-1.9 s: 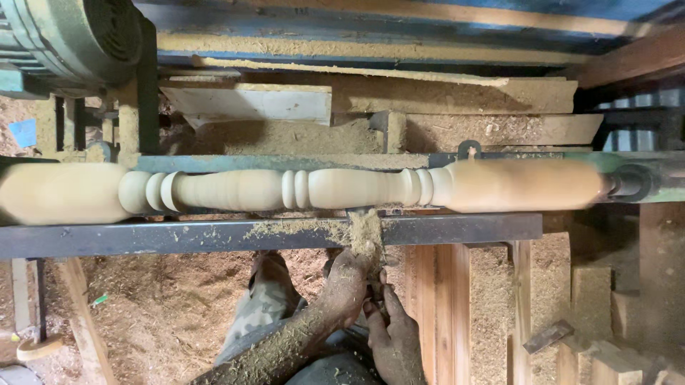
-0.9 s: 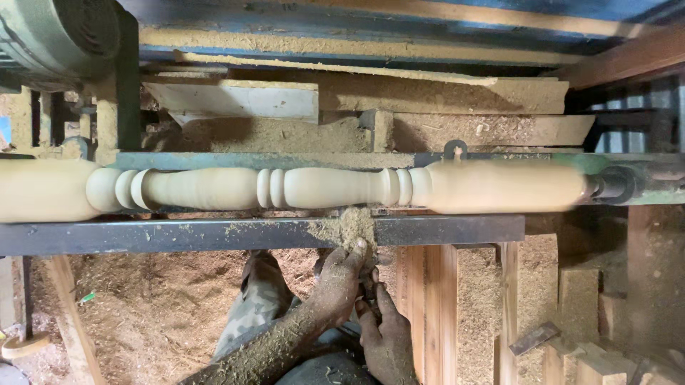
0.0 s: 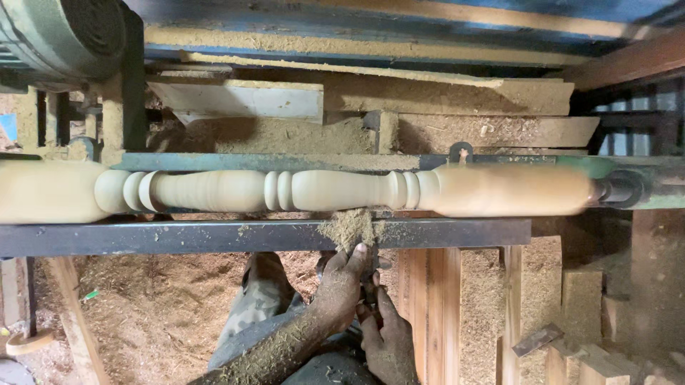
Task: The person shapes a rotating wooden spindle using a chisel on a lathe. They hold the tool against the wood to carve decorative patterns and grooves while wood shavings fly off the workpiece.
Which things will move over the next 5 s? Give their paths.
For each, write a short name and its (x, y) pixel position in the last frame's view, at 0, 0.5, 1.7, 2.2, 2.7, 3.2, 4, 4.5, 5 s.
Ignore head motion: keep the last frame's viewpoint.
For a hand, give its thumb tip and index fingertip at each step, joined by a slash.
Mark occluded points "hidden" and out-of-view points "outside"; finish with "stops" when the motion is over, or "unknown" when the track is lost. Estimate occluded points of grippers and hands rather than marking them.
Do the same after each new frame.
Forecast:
flat metal chisel: (366, 261) (366, 260) (371, 259) (367, 258) (359, 260) (352, 259) (341, 262) (331, 261) (313, 301)
left hand: (360, 247)/(376, 259) (361, 247)/(380, 262) (365, 246)/(379, 257) (360, 247)/(376, 261) (353, 248)/(371, 259) (346, 247)/(363, 261) (336, 251)/(354, 267) (329, 247)/(340, 263) (281, 352)/(295, 326)
right hand: (363, 309)/(379, 279) (360, 308)/(376, 279) (368, 308)/(380, 284) (362, 309)/(378, 286) (355, 311)/(371, 285) (343, 309)/(365, 283) (329, 314)/(353, 292) (315, 308)/(340, 284) (326, 360)/(339, 346)

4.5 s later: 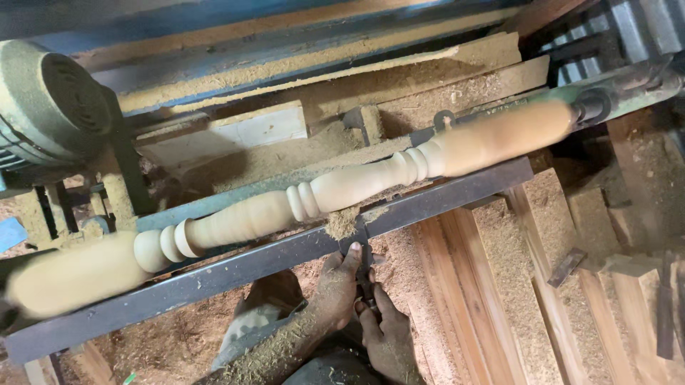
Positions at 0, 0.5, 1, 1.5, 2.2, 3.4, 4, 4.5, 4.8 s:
flat metal chisel: (361, 257) (355, 300) (320, 282) (329, 267) (327, 267) (313, 273) (311, 272) (316, 272) (319, 271)
left hand: (355, 244)/(369, 256) (343, 353)/(345, 329) (297, 270)/(314, 279) (303, 261)/(324, 276) (302, 261)/(321, 276) (288, 257)/(303, 277) (287, 257)/(307, 275) (290, 256)/(301, 284) (294, 261)/(312, 284)
right hand: (361, 304)/(374, 276) (384, 349)/(393, 333) (335, 324)/(348, 295) (350, 301)/(358, 278) (345, 306)/(354, 283) (320, 317)/(325, 302) (325, 320)/(329, 292) (327, 320)/(336, 292) (329, 315)/(336, 292)

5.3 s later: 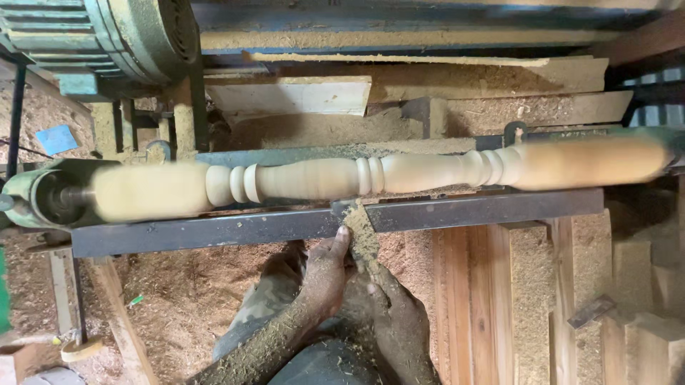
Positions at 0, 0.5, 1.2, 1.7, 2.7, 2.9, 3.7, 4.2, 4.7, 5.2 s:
flat metal chisel: (365, 244) (366, 242) (355, 246) (343, 250) (316, 250) (318, 247) (332, 249) (312, 253) (295, 249) (297, 246)
left hand: (343, 229)/(355, 252) (342, 231)/(364, 243) (336, 227)/(344, 249) (326, 227)/(338, 249) (314, 237)/(330, 255) (318, 239)/(331, 258) (329, 240)/(344, 266) (307, 243)/(320, 258) (294, 238)/(307, 251) (296, 235)/(306, 252)
right hand: (372, 288)/(376, 266) (379, 283)/(382, 262) (359, 289)/(368, 268) (338, 292)/(352, 271) (310, 298)/(330, 266) (314, 299)/(335, 263) (331, 304)/(346, 268) (310, 304)/(326, 270) (289, 300)/(312, 265) (286, 296)/(313, 264)

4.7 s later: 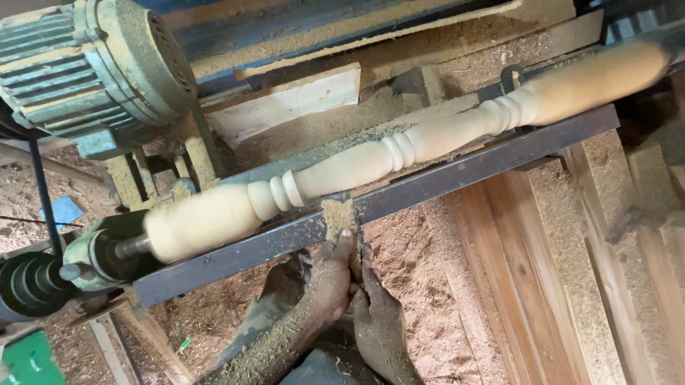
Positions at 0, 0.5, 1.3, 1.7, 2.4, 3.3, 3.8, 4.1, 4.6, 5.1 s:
flat metal chisel: (350, 244) (351, 241) (358, 237) (362, 236) (370, 234) (376, 233) (380, 231) (382, 230) (387, 228) (393, 226)
left hand: (347, 233)/(362, 242) (347, 231)/(361, 244) (357, 227)/(369, 243) (357, 228)/(368, 244) (365, 225)/(377, 239) (371, 225)/(382, 237) (375, 224)/(387, 236) (378, 223)/(389, 234) (383, 220)/(395, 232) (388, 222)/(392, 226)
right hand: (358, 293)/(369, 255) (356, 290)/(370, 254) (367, 289)/(381, 253) (368, 293)/(378, 258) (379, 289)/(387, 256) (388, 287)/(393, 256) (393, 286)/(397, 252) (395, 284)/(400, 253) (400, 280)/(404, 246) (411, 276)/(411, 240)

